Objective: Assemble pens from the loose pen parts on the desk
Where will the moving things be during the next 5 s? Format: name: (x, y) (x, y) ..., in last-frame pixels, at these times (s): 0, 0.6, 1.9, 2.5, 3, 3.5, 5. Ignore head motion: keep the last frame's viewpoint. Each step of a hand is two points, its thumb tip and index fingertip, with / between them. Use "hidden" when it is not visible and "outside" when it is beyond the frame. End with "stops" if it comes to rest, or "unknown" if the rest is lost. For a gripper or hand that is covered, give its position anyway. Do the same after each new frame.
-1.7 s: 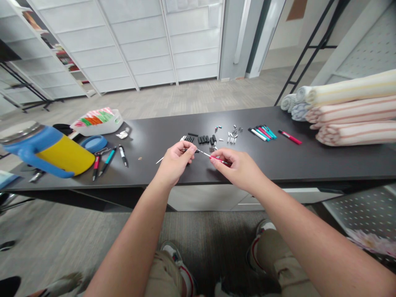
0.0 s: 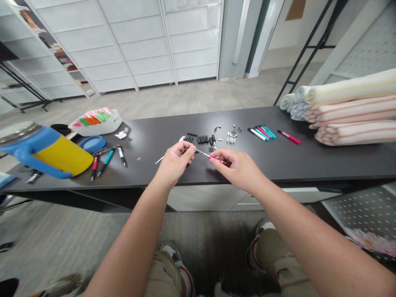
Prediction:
black pen grip section: (193, 149) (193, 149) (191, 151) (191, 151) (191, 151) (191, 149) (185, 146)
left hand: (196, 147)/(195, 152) (196, 147)/(195, 151) (197, 149)/(197, 153) (198, 149)/(197, 153) (199, 150)/(198, 153) (195, 145)/(195, 150) (185, 144)/(184, 143)

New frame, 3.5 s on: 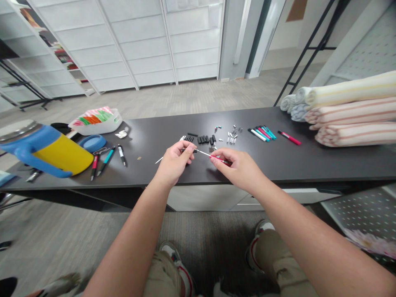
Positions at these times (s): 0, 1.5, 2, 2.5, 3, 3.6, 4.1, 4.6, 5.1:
left hand: (195, 145)/(196, 150) (185, 144)/(185, 143) (190, 145)/(190, 145) (186, 144)/(185, 143) (193, 147)/(194, 149) (198, 151)/(199, 153) stops

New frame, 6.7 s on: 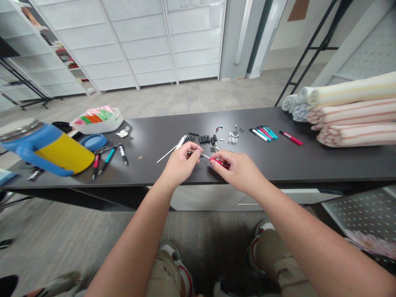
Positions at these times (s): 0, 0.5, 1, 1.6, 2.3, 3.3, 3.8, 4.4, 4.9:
left hand: (200, 151)/(202, 153) (201, 152)/(202, 154) (202, 153)/(203, 155) (202, 153)/(203, 155) (202, 153)/(203, 156) (201, 151)/(202, 154) (196, 147)/(198, 149) (192, 146)/(194, 145) (190, 145)/(191, 144)

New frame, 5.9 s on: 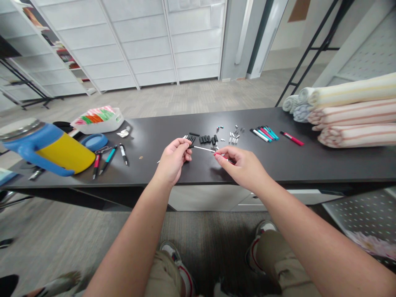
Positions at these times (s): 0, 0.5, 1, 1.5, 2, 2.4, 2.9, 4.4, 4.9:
red pen barrel: (225, 157) (223, 158) (222, 158) (220, 159) (222, 159) (221, 163) (218, 168) (224, 158) (235, 147)
white ink refill: (205, 149) (211, 153) (211, 153) (208, 154) (211, 152) (212, 157) (210, 162) (208, 149) (206, 145)
black pen grip section: (190, 146) (192, 151) (192, 152) (193, 151) (191, 151) (194, 153) (199, 157) (188, 150) (187, 148)
left hand: (190, 145)/(190, 144) (199, 151)/(201, 151) (199, 150)/(201, 151) (201, 150)/(202, 152) (199, 148)/(200, 151) (202, 153)/(203, 155) (206, 157)/(208, 159) (198, 149)/(197, 152) (194, 145)/(193, 149)
right hand: (217, 158)/(215, 159) (216, 159)/(215, 160) (216, 159)/(213, 160) (215, 159)/(209, 161) (215, 159)/(213, 161) (213, 163)/(211, 166) (211, 167)/(214, 171) (216, 158)/(214, 157) (232, 141)/(228, 145)

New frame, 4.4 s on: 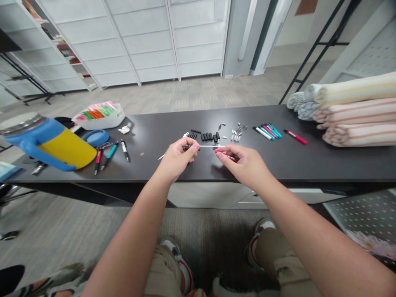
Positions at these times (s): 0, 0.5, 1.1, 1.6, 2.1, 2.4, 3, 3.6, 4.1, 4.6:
red pen barrel: (226, 155) (238, 145) (229, 152) (224, 160) (223, 161) (225, 159) (235, 145) (235, 147) (234, 147) (231, 151)
white ink refill: (210, 146) (208, 142) (208, 148) (210, 155) (210, 156) (211, 154) (230, 134) (229, 137) (227, 139) (221, 140)
black pen grip section: (190, 147) (189, 145) (189, 148) (198, 153) (198, 153) (198, 149) (204, 159) (201, 158) (203, 155) (203, 155)
left hand: (200, 146)/(198, 149) (196, 142)/(195, 146) (199, 147)/(196, 150) (208, 155)/(206, 157) (208, 154)/(205, 157) (207, 153)/(205, 152) (210, 159)/(214, 159) (207, 157)/(210, 156) (197, 152)/(198, 156) (201, 154)/(201, 157)
right hand: (218, 155)/(216, 154) (235, 139)/(230, 143) (221, 151)/(219, 151) (214, 159)/(213, 161) (214, 160)/(211, 163) (216, 157)/(214, 162) (234, 138)/(231, 144) (232, 140)/(229, 146) (231, 142)/(227, 147) (226, 146)/(223, 151)

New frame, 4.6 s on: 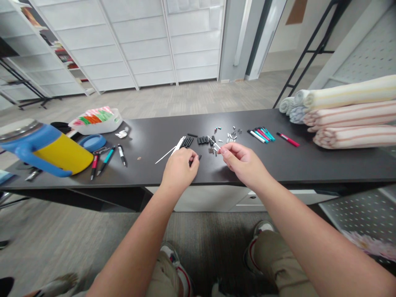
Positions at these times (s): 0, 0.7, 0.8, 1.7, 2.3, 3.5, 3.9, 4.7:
red pen barrel: (225, 154) (219, 164) stops
white ink refill: (216, 144) (205, 158) stops
right hand: (221, 150)/(218, 154) (211, 164)/(211, 167) stops

